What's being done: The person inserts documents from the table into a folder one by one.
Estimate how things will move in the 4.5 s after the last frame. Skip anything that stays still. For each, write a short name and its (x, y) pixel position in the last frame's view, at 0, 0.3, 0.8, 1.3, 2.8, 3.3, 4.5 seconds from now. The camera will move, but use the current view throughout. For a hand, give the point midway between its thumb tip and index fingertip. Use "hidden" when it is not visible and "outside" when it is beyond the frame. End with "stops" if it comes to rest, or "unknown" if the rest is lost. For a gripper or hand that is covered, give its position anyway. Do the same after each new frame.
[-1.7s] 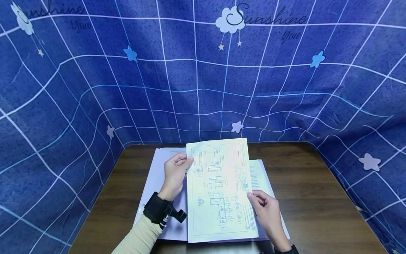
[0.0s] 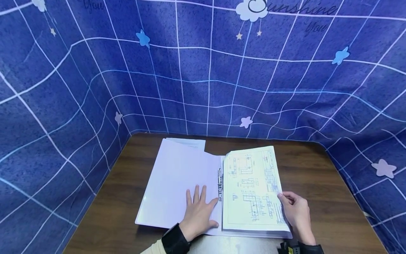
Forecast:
right hand: (276, 194) (276, 194) (277, 196) (274, 195) (271, 195) (270, 194) (238, 207)

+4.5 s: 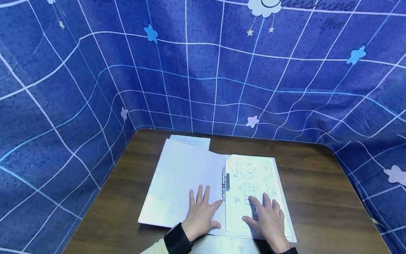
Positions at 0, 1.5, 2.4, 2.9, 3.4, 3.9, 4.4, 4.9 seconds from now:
white text sheet with red marks: (193, 142) (193, 142) (193, 142) (193, 142) (193, 142) (195, 146) (197, 144) (203, 138)
left hand: (218, 213) (178, 143) (174, 145) (174, 145) (173, 145) (168, 147) (170, 142) (176, 128)

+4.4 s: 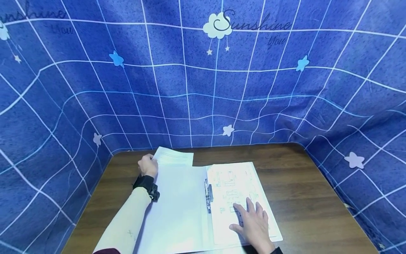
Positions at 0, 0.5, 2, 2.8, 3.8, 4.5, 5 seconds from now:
white text sheet with red marks: (174, 159) (177, 153) (194, 150) (208, 185) (211, 191) (230, 186) (242, 189)
left hand: (150, 159) (153, 145) (162, 128) (177, 160) (180, 165) (188, 183) (199, 216)
right hand: (228, 216) (229, 216) (229, 211) (237, 190) (236, 195) (254, 189) (264, 191)

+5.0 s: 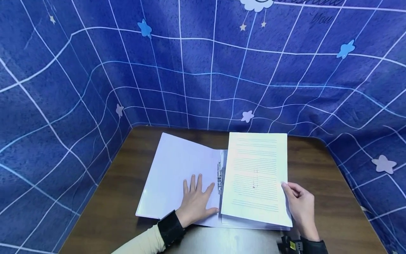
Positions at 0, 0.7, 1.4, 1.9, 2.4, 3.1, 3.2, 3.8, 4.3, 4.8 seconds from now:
white text sheet with red marks: (256, 177) (261, 184) (252, 184) (249, 186) stops
left hand: (212, 196) (213, 204) stops
right hand: (280, 183) (284, 189) (274, 187) (270, 187) (266, 183) (243, 200) stops

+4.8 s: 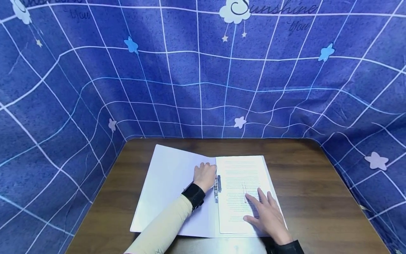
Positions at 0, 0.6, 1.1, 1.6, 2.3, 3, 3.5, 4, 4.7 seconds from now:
left hand: (211, 174) (210, 172) (211, 188) (212, 196) (211, 203) (210, 206) (211, 203) (214, 206) (149, 167)

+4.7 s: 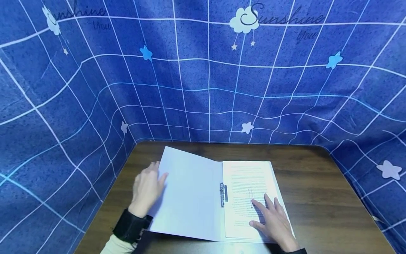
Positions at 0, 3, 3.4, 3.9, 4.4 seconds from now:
pale lavender folder with metal clip: (218, 199) (255, 196) (253, 197) (245, 200) (245, 200)
left hand: (159, 168) (244, 193) (243, 197) (239, 200) (238, 201)
right hand: (247, 212) (287, 208) (296, 187) (264, 162) (246, 156)

